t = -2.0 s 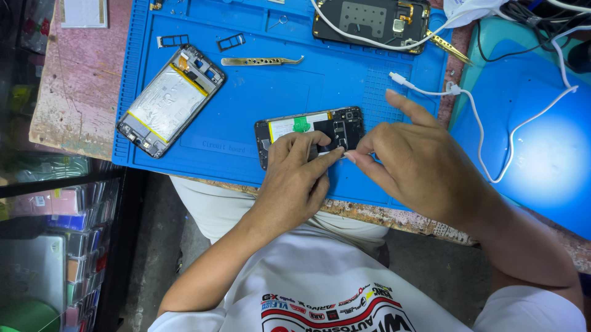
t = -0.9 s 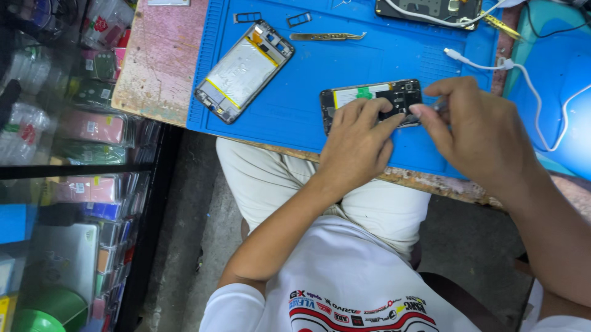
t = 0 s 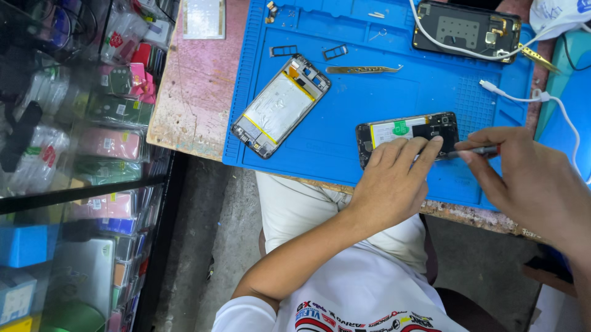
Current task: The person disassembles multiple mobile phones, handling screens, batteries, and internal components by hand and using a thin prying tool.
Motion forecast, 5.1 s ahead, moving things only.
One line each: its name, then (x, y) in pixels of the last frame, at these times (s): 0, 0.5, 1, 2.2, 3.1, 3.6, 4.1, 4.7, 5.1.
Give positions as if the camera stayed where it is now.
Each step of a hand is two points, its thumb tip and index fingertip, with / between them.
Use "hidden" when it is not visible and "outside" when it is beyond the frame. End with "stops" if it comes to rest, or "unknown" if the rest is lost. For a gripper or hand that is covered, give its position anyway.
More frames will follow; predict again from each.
opened black phone with green battery sticker: (407, 137) (410, 136) (438, 134) (466, 112) (459, 114) (457, 112) (453, 111) (454, 110) (455, 106)
red-capped precision screwdriver: (473, 151) (455, 157) (481, 94) (492, 92) stops
phone frame with silver battery and yellow tape: (281, 105) (281, 105) (281, 105) (281, 105) (281, 105) (281, 105) (281, 105) (292, 93) (274, 88)
left hand: (419, 177)/(437, 136) (421, 178)/(438, 136) (419, 166)/(435, 112) (434, 121)/(440, 91) (428, 118)/(433, 88) (428, 116)/(434, 83) (422, 117)/(427, 84) (320, 117)/(285, 60) (301, 109)/(260, 62)
right hand: (469, 161)/(490, 148) (452, 163)/(473, 143) (494, 98)/(498, 67) (472, 133)/(492, 123) (465, 129)/(476, 122) (470, 130)/(481, 119) (469, 129)/(476, 119) (470, 125)/(480, 115) (472, 121)/(480, 113)

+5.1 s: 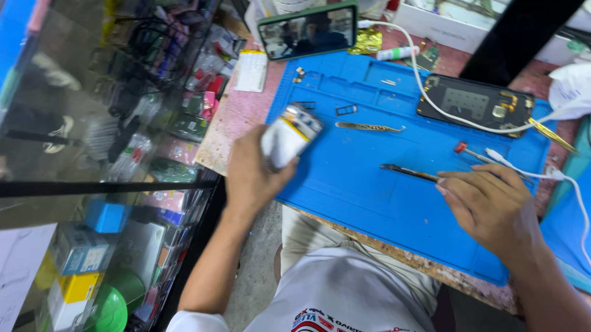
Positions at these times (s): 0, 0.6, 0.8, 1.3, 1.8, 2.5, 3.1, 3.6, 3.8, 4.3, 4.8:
opened black phone with green battery sticker: (427, 176) (416, 181) (417, 180) (418, 180) (421, 188) (414, 190) (411, 196) (407, 200) (405, 199) (405, 200) (438, 170)
phone frame with silver battery and yellow tape: (284, 142) (234, 126) (233, 125) (231, 123) (228, 127) stops
dark phone back cover with orange flex cable: (475, 106) (475, 106) (475, 106) (475, 106) (475, 106) (475, 106) (480, 112) (512, 98) (528, 89) (470, 95) (323, 157)
left hand: (294, 162)/(263, 126) (251, 139)/(207, 108) (250, 138)/(203, 108) (249, 136)/(205, 110) (342, 287)/(369, 272) (359, 208)/(390, 191) (460, 92)/(465, 82) (489, 64)/(494, 60) (505, 58)/(509, 53) (434, 74)/(433, 70) (292, 142)/(294, 137)
right hand: (443, 191)/(448, 185) (440, 194)/(442, 184) (442, 196)/(444, 186) (441, 195)/(445, 185) (440, 197)/(445, 188) (447, 202)/(443, 191) (455, 207)/(448, 189) (452, 215)/(448, 203) (451, 216)/(446, 206) (451, 221)/(446, 205) (472, 185)/(476, 171)

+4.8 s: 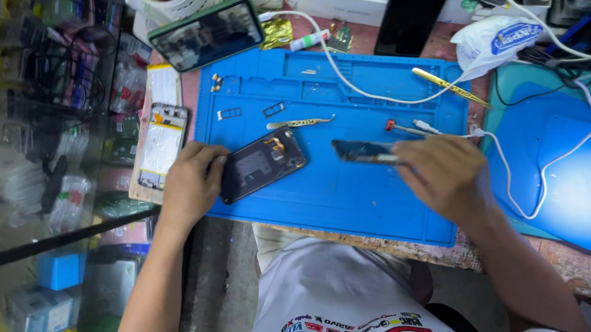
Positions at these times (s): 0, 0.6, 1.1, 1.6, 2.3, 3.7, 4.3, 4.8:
opened black phone with green battery sticker: (379, 152) (313, 88) (299, 86) (318, 88) stops
dark phone back cover with orange flex cable: (260, 166) (305, 179) (302, 175) (288, 159) (262, 161) stops
intact black smartphone with blue sides: (407, 25) (407, 25) (407, 25) (407, 25) (425, 12) (438, 154) (434, 151) (428, 151)
left hand: (223, 158)/(225, 152) (272, 191)/(266, 162) (271, 214)/(251, 166) (262, 198)/(244, 158) (472, 35)/outside (245, 131)/(245, 119) (426, 185)/(455, 152) (434, 186)/(466, 149)
right hand: (400, 167)/(399, 154) (311, 95)/(318, 80) (341, 113)/(338, 100) (434, 46)/(442, 32) (431, 136)/(439, 127) (460, 144)/(430, 145) (461, 137)/(440, 158) (461, 144)/(440, 164)

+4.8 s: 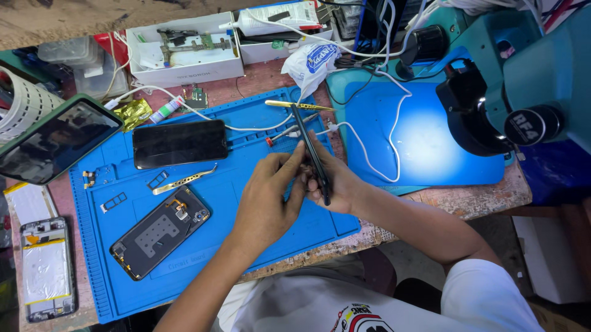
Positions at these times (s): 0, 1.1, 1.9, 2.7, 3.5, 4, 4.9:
opened black phone with green battery sticker: (180, 144) (164, 149) (221, 110) (187, 131) stops
intact black smartphone with blue sides: (311, 154) (319, 158) (308, 177) (303, 171) (304, 170) (305, 177) (291, 214)
metal SIM ejector pin: hidden hidden hidden hidden hidden (238, 166) (209, 206)
left hand: (300, 182)/(302, 143) (167, 180)/(158, 137) (227, 129)/(226, 89) (172, 151)/(162, 155) (178, 144)/(171, 147) (235, 169)/(232, 164) (210, 214)/(203, 214)
right hand: (316, 139)/(308, 161) (295, 147)/(269, 178) (277, 166)/(264, 192) (281, 164)/(266, 185) (285, 173)/(277, 175) (282, 178)/(274, 168) (264, 222)/(261, 189)

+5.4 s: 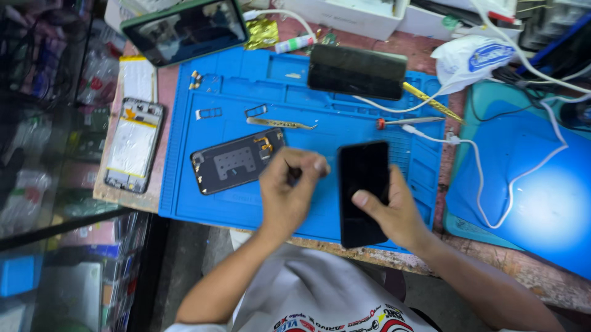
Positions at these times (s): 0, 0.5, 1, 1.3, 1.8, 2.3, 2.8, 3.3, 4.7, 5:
dark phone back cover with orange flex cable: (239, 161) (239, 161) (239, 161) (239, 161) (239, 161) (239, 161) (245, 160) (217, 149) stops
intact black smartphone with blue sides: (364, 194) (362, 186) (362, 208) (375, 203) (380, 200) (381, 201) (387, 193) (356, 207) (333, 167) (341, 175)
metal SIM ejector pin: (302, 132) (265, 109) stops
dark SIM tray with blue edge: hidden hidden hidden (330, 172) (300, 111) stops
left hand: (318, 161)/(314, 164) (311, 137)/(309, 130) (329, 177)/(331, 181) (317, 168)/(320, 171) (308, 134)/(311, 120) outside/(351, 325) (241, 189)/(228, 133) (328, 205)/(343, 197) (361, 187)/(318, 140) (361, 198)/(317, 148)
right hand: (358, 194)/(365, 163) (360, 186)/(367, 159) (360, 207)/(368, 188) (371, 201)/(382, 177) (378, 198)/(392, 173) (377, 201)/(389, 180) (385, 202)/(398, 171) (347, 216)/(375, 211) (344, 218)/(344, 209) (349, 216)/(350, 204)

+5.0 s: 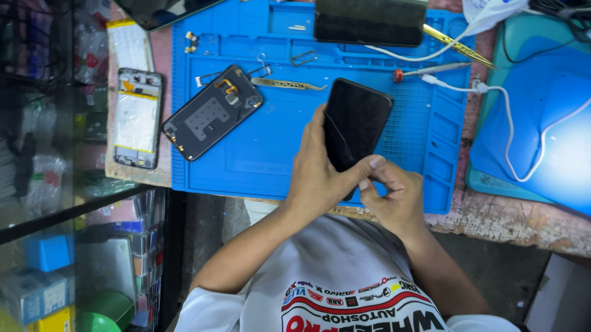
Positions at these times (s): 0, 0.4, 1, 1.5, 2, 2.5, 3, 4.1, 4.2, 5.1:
intact black smartphone with blue sides: (354, 132) (363, 136) (368, 151) (370, 158) (342, 172) (340, 173) (331, 170) (350, 132) (366, 135) (369, 129)
left hand: (376, 161)/(323, 102) (374, 166)/(327, 111) (380, 184)/(343, 123) (376, 192)/(352, 126) (349, 199)/(354, 146) (336, 194)/(359, 149) (338, 180)/(356, 156) (374, 165)/(315, 88) (380, 173)/(323, 91) (375, 177)/(318, 95)
right hand: (363, 177)/(364, 164) (377, 162)/(380, 151) (407, 155)/(406, 131) (411, 162)/(405, 149) (390, 186)/(382, 169) (389, 179)/(384, 171) (380, 192)/(372, 176) (372, 179)/(380, 138) (382, 168)/(390, 135) (401, 109)/(395, 94)

